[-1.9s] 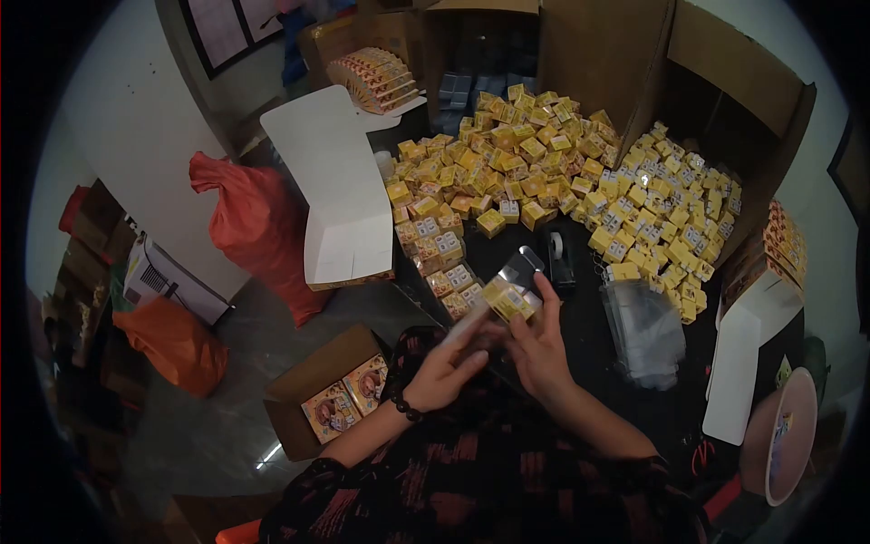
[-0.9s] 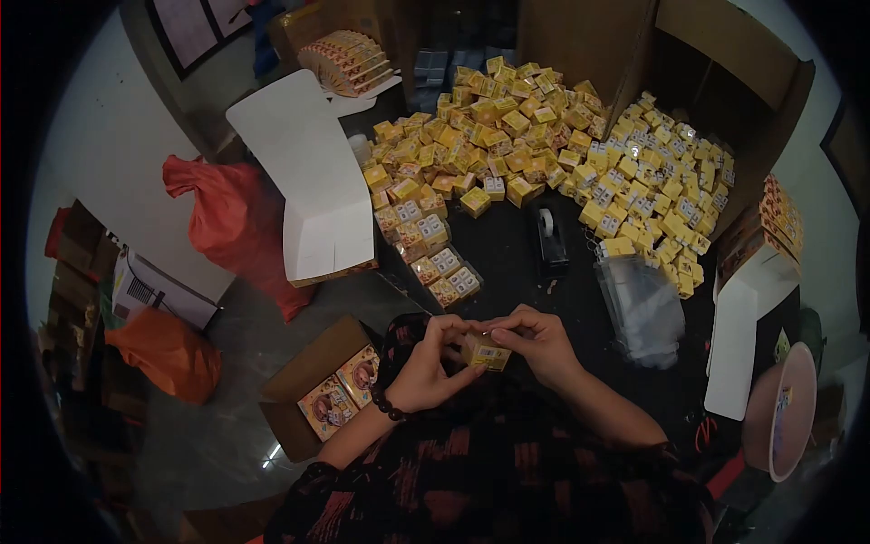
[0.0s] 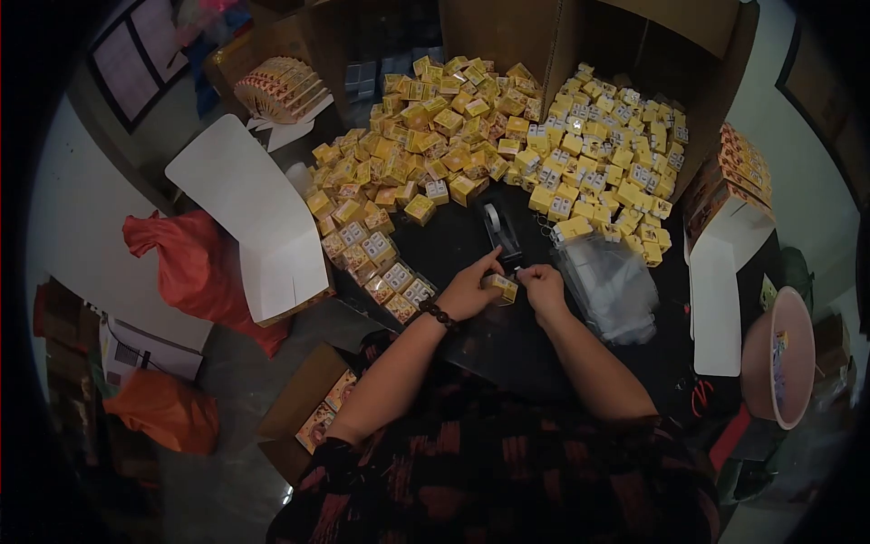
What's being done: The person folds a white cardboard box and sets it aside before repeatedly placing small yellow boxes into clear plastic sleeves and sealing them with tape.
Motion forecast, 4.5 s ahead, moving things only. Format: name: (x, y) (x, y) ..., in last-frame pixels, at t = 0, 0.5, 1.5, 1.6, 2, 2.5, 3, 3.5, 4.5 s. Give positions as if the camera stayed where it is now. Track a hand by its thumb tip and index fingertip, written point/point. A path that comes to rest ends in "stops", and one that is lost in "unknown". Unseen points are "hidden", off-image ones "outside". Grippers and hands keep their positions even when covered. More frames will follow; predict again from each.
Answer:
clear plastic sleeve: (500, 287) (504, 298) (494, 286) (494, 291) (474, 340) (463, 356) (481, 369) (486, 336) (479, 350)
small yellow box: (502, 288) (504, 300) (476, 275) (473, 289) (466, 357) (464, 382) (478, 375) (488, 349) (469, 368)
yellow keychain toy with white keys: hidden hidden hidden hidden hidden hidden hidden (663, 214) (488, 352)
left hand: (498, 296)/(499, 250) (495, 328)/(502, 303) (482, 287)/(461, 268) (478, 296)/(456, 268) (471, 362)/(476, 333) (474, 398)/(474, 368) (480, 392)/(492, 354) (488, 364)/(496, 324) (487, 389)/(476, 323)
right hand: (520, 267)/(520, 271) (518, 304)/(515, 318) (529, 278)/(525, 281) (521, 300)/(521, 297) (495, 339)/(508, 295) (587, 477)/(504, 327) (631, 205)/(657, 168) (662, 217)/(686, 189) (512, 363)/(555, 295)

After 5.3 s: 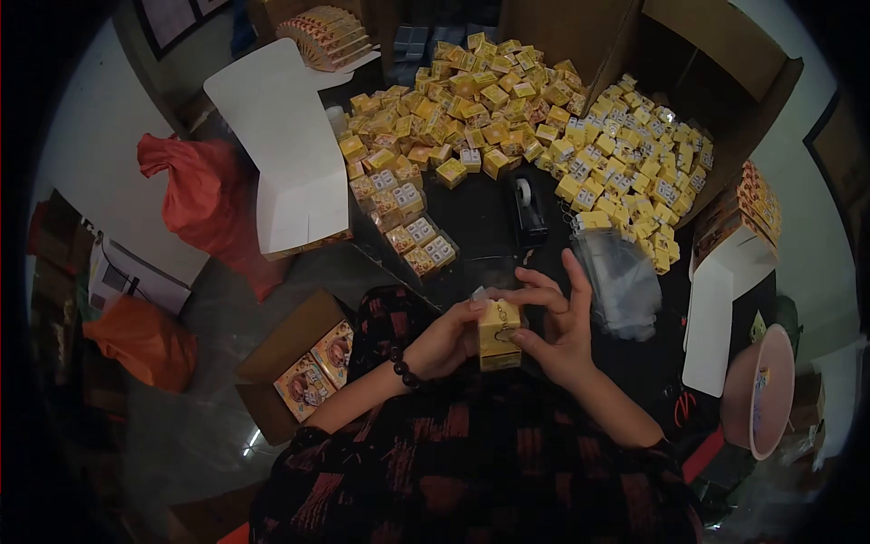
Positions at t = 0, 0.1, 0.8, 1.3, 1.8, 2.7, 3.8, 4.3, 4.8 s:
clear plastic sleeve: (499, 332) (491, 335) (484, 338) (487, 347) (476, 323) (460, 319) (413, 225) stops
small yellow box: (499, 354) (491, 357) (482, 357) (483, 367) (471, 340) (461, 335) (404, 230) (402, 234) (396, 229)
yellow keychain toy with white keys: (499, 320) (490, 324) (484, 322) (490, 333) (477, 309) (459, 307) (424, 219) (421, 222) (417, 217)
left hand: (479, 305)/(509, 296) (477, 308)/(510, 305) (495, 344)/(501, 304) (489, 340)/(501, 314) (479, 317)/(486, 295) (456, 318)/(460, 290) (376, 199)/(342, 186) (369, 203)/(355, 193) (399, 260)/(382, 227)
right hand: (509, 337)/(559, 257) (500, 337)/(540, 259) (491, 321)/(542, 248) (503, 324)/(537, 263) (509, 319)/(512, 305) (488, 302)/(488, 305) (431, 214)/(441, 194) (404, 173)/(395, 186) (624, 247)/(647, 234)

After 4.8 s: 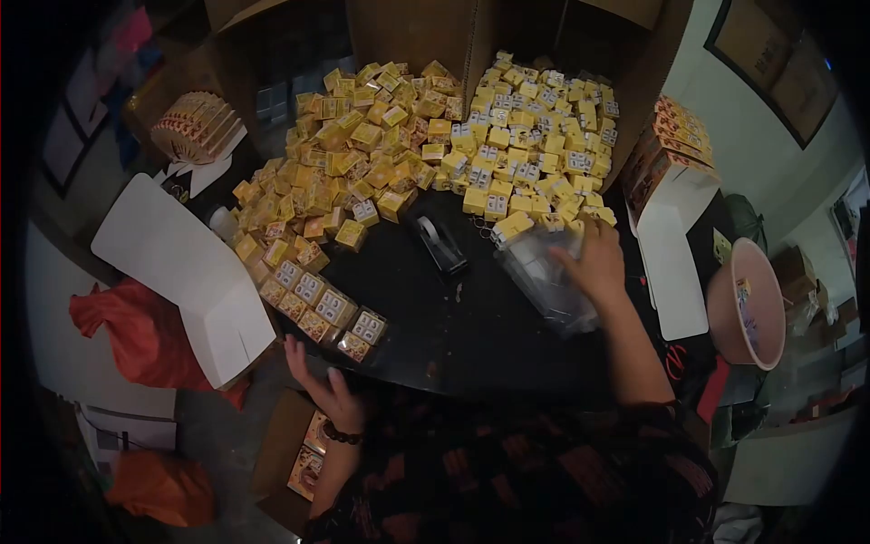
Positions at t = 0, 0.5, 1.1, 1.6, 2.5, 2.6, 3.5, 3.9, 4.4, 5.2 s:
clear plastic sleeve: (555, 265) (473, 334) (454, 410) (437, 408) (317, 379) (317, 367) (376, 377) (387, 373) (414, 333) (448, 394)
small yellow box: (351, 235) (351, 235) (351, 235) (351, 235) (373, 335) (371, 384) (413, 349) (426, 341) (423, 326) (453, 398)
left hand: (329, 367)/(298, 341) (480, 378)/(465, 343) (452, 415)/(446, 407) (434, 443)/(430, 433) (363, 421)/(323, 377) (378, 418)/(321, 369) (385, 411)/(375, 378) (396, 406)/(388, 377) (413, 426)/(406, 389) (445, 407)/(415, 374)
right hand: (553, 247)/(574, 223) (515, 345)/(513, 312) (486, 417)/(445, 392) (455, 426)/(435, 405) (372, 343)/(353, 306) (383, 393)/(359, 353) (425, 360)/(410, 315) (435, 356)/(421, 313) (436, 346)/(442, 295) (451, 383)/(445, 376)

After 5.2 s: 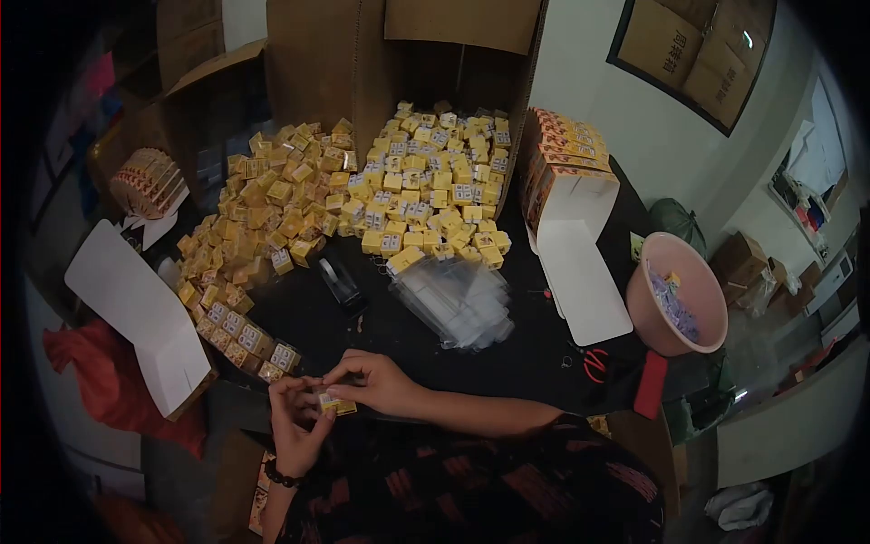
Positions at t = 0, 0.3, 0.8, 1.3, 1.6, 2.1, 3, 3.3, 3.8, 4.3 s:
clear plastic sleeve: (332, 400) (345, 400) (335, 400) (327, 399) (326, 399) (323, 396) (320, 441) (307, 404) (311, 399) (310, 411)
small yellow box: (337, 404) (351, 404) (339, 402) (330, 403) (327, 404) (323, 400) (313, 448) (301, 413) (304, 420) (307, 429)
yellow keychain toy with white keys: hidden hidden hidden hidden hidden hidden (476, 213) (480, 208) (319, 396) (312, 409)
left hand: (333, 413)/(302, 381) (344, 415)/(323, 377) (334, 411)/(326, 387) (328, 416)/(308, 376) (325, 417)/(298, 373) (323, 413)/(304, 373) (323, 467)/(325, 428) (328, 428)/(302, 383) (318, 415)/(284, 377) (335, 439)/(312, 383)
right hand: (332, 390)/(328, 384) (348, 388)/(343, 386) (337, 392)/(338, 389) (326, 387)/(326, 386) (328, 384)/(328, 385) (333, 384)/(328, 383) (462, 215)/(484, 204) (466, 206)/(479, 203) (328, 379)/(329, 398) (324, 415)/(313, 404)

